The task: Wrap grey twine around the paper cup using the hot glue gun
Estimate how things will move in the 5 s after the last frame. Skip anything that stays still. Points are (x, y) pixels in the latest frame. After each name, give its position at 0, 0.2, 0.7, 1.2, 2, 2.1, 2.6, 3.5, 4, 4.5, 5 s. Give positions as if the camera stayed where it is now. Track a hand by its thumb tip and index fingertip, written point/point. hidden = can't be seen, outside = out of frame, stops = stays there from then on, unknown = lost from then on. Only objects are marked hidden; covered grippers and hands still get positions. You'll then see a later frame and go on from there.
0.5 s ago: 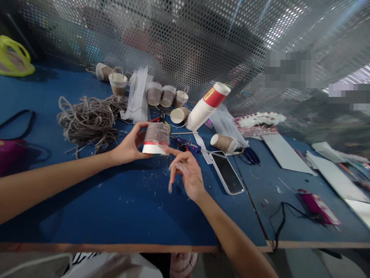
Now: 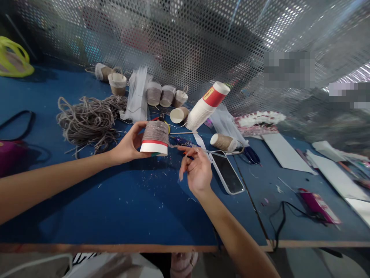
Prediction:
twine-wrapped paper cup with red band: (156, 138) (155, 138) (155, 139) (154, 142) (152, 138) (155, 140) (162, 156) (160, 149) (160, 149) (158, 141) (156, 137)
left hand: (154, 156)/(151, 126) (155, 156)/(151, 126) (152, 151)/(152, 128) (148, 146)/(155, 132) (145, 140)/(154, 131) (148, 151)/(155, 128) (153, 174)/(165, 132) (155, 159)/(160, 130) (155, 158)/(159, 131) (154, 155)/(153, 124) (156, 153)/(148, 121)
right hand: (197, 149)/(191, 157) (202, 151)/(197, 154) (174, 171)/(166, 167) (173, 175)/(170, 166) (174, 176)/(173, 175) (173, 172)/(184, 161) (157, 177)/(181, 144) (161, 184)/(169, 179) (169, 175)/(170, 175) (185, 171)/(180, 170) (196, 159)/(190, 162)

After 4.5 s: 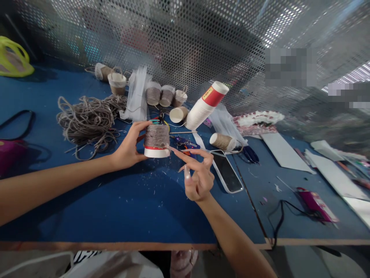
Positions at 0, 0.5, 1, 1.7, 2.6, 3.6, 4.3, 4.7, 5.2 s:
twine-wrapped paper cup with red band: (157, 141) (155, 136) (154, 141) (153, 132) (153, 131) (154, 134) stops
blue hot glue gun: (187, 145) (187, 145) (189, 147) (202, 139) (196, 143) (194, 144) (190, 145) (192, 145) (195, 145)
left hand: (154, 154)/(152, 123) (155, 152)/(147, 121) (157, 155)/(143, 127) (154, 150)/(143, 120) (154, 148)/(143, 118) (154, 151)/(148, 118) (153, 156)/(150, 122) (152, 156)/(148, 121) (153, 157)/(146, 122)
right hand: (184, 170)/(180, 168) (195, 158)/(189, 161) (180, 148)/(199, 150) (189, 145)/(207, 148) (187, 151)/(204, 156) (186, 153)/(202, 157) (185, 155)/(200, 157) (187, 155)/(201, 159) (189, 154)/(203, 158)

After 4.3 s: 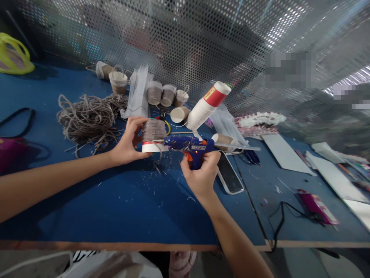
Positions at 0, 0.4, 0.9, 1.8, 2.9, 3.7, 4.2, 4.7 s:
blue hot glue gun: (191, 146) (193, 146) (196, 146) (199, 145) (198, 143) (189, 146) stops
left hand: (153, 156)/(151, 122) (152, 156)/(149, 121) (153, 156)/(147, 122) (151, 157)/(143, 121) (150, 154)/(140, 121) (154, 152)/(156, 122) stops
right hand: (186, 156)/(201, 158) (188, 156)/(202, 159) (190, 155)/(205, 159) (195, 155)/(208, 159) (193, 153)/(208, 156) (180, 163)/(179, 156) (170, 169)/(167, 171) (206, 151)/(199, 158)

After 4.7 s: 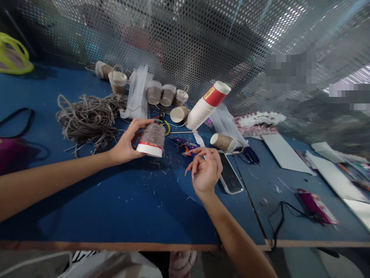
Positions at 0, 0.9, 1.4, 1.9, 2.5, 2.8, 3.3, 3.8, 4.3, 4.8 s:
twine-wrapped paper cup with red band: (152, 140) (155, 142) (155, 142) (154, 140) (151, 137) (149, 133) (158, 150) (160, 148) (158, 140) (157, 139)
left hand: (152, 152)/(153, 122) (153, 158)/(153, 126) (155, 156)/(153, 126) (154, 152)/(152, 125) (150, 146)/(148, 122) (146, 139)/(144, 120) (153, 167)/(158, 132) (156, 166)/(160, 130) (154, 161)/(154, 126) (153, 160)/(151, 126)
right hand: (206, 151)/(198, 157) (195, 149)/(186, 164) (176, 174)/(172, 168) (164, 172)/(163, 170) (166, 171)/(163, 171) (167, 171)/(168, 174) (159, 172)/(183, 145) (161, 169)/(170, 161) (166, 173)/(173, 181) (188, 165)/(181, 170)

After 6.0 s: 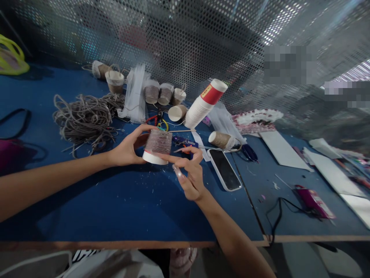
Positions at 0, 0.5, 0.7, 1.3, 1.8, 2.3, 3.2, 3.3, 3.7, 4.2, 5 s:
twine-wrapped paper cup with red band: (157, 146) (157, 145) (157, 144) (159, 154) (160, 153) (156, 139) (151, 134) (151, 134) (150, 132) stops
left hand: (154, 163)/(157, 132) (152, 165)/(156, 130) (152, 165)/(155, 130) (152, 172)/(160, 136) (155, 166)/(161, 133) (154, 156)/(152, 121) (150, 147)/(149, 119) (149, 147)/(149, 118) (149, 147)/(146, 118) stops
right hand: (176, 172)/(173, 175) (183, 169)/(176, 173) (182, 172)/(178, 176) (157, 175)/(181, 149) (161, 173)/(183, 149) (179, 148)/(193, 149) (182, 149)/(190, 151) (182, 151)/(189, 151) (183, 152)/(188, 152) (184, 152)/(188, 153) (187, 152)/(191, 151)

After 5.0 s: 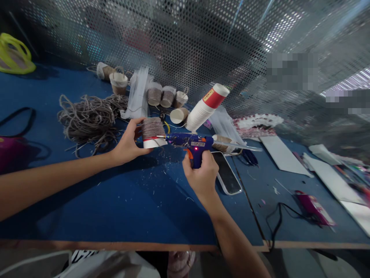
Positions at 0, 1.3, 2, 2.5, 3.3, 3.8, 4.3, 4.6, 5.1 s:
twine-wrapped paper cup with red band: (154, 132) (153, 131) (152, 136) (153, 139) (155, 139) (157, 140) (156, 141) (157, 141) (155, 146)
left hand: (153, 148)/(147, 120) (153, 147)/(145, 121) (153, 149)/(152, 116) (153, 151)/(155, 122) (154, 154)/(153, 123) (155, 157)/(154, 128) (155, 157)/(152, 127) (155, 158)/(153, 128) (153, 155)/(156, 131)
right hand: (188, 154)/(192, 154) (193, 153)/(197, 151) (184, 145)/(195, 150) (163, 174)/(165, 172) (201, 147)/(197, 153) (179, 163)/(174, 166) (196, 146)/(189, 159) (200, 151)/(195, 155) (172, 173)/(169, 176)

